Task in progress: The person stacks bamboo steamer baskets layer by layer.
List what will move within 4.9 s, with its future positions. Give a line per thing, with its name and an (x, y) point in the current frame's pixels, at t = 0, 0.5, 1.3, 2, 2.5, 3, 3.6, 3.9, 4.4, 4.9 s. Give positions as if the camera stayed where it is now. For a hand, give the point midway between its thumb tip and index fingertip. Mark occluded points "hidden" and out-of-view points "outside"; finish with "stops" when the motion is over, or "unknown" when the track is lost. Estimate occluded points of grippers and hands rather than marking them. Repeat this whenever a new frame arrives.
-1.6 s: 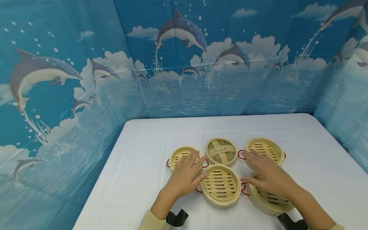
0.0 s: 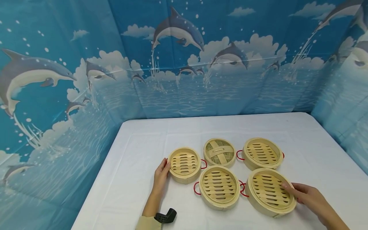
bamboo steamer basket with red handles: (271, 192) (272, 193) (284, 194) (247, 165) (206, 159) (191, 156) (186, 156) (183, 157) stops
right hand: (295, 185) (294, 186) (306, 189) (267, 157) (224, 150) (209, 149) (204, 150) (201, 150) stops

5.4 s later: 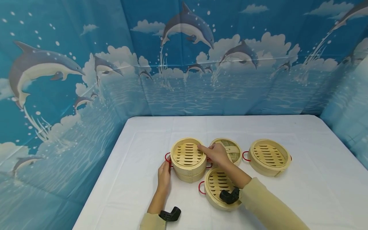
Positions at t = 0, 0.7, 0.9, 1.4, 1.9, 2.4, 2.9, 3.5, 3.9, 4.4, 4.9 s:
bamboo steamer basket with red handles: (221, 187) (221, 187) (221, 187) (221, 187) (221, 187) (221, 187) (221, 187) (227, 185) (227, 186) (235, 173) (218, 155)
right hand: (208, 151) (209, 152) (209, 152) (209, 152) (225, 148) (262, 172) (251, 180) (246, 181) (246, 182) (255, 172) (240, 152)

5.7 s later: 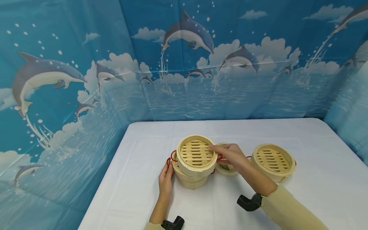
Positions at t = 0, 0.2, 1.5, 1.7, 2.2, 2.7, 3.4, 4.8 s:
bamboo steamer basket with red handles: (196, 155) (194, 155) (188, 153) stops
right hand: (217, 149) (214, 149) (209, 147) stops

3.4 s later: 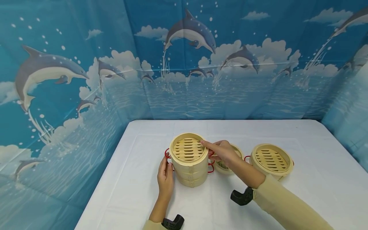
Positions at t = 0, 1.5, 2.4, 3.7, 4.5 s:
bamboo steamer basket with red handles: (272, 161) (272, 161) (273, 161) (270, 144) (210, 137)

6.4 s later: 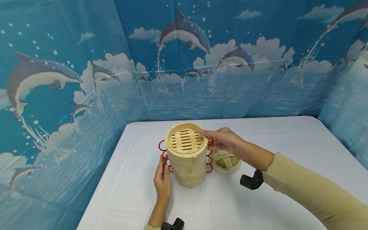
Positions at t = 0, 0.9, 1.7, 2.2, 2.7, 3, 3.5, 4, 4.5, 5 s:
woven bamboo steamer lid: (226, 159) (226, 159) (226, 159) (226, 159) (226, 159) (226, 159) (226, 156) (226, 155) (231, 140) (220, 109)
right hand: (207, 136) (206, 135) (207, 135) (207, 137) (212, 134) (225, 137) (229, 153) (229, 154) (235, 136) (226, 104)

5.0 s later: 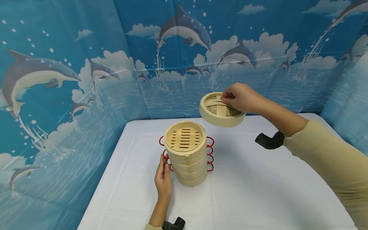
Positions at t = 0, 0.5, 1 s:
woven bamboo steamer lid: (222, 108) (192, 127) (182, 134)
right hand: (227, 103) (197, 120) (186, 127)

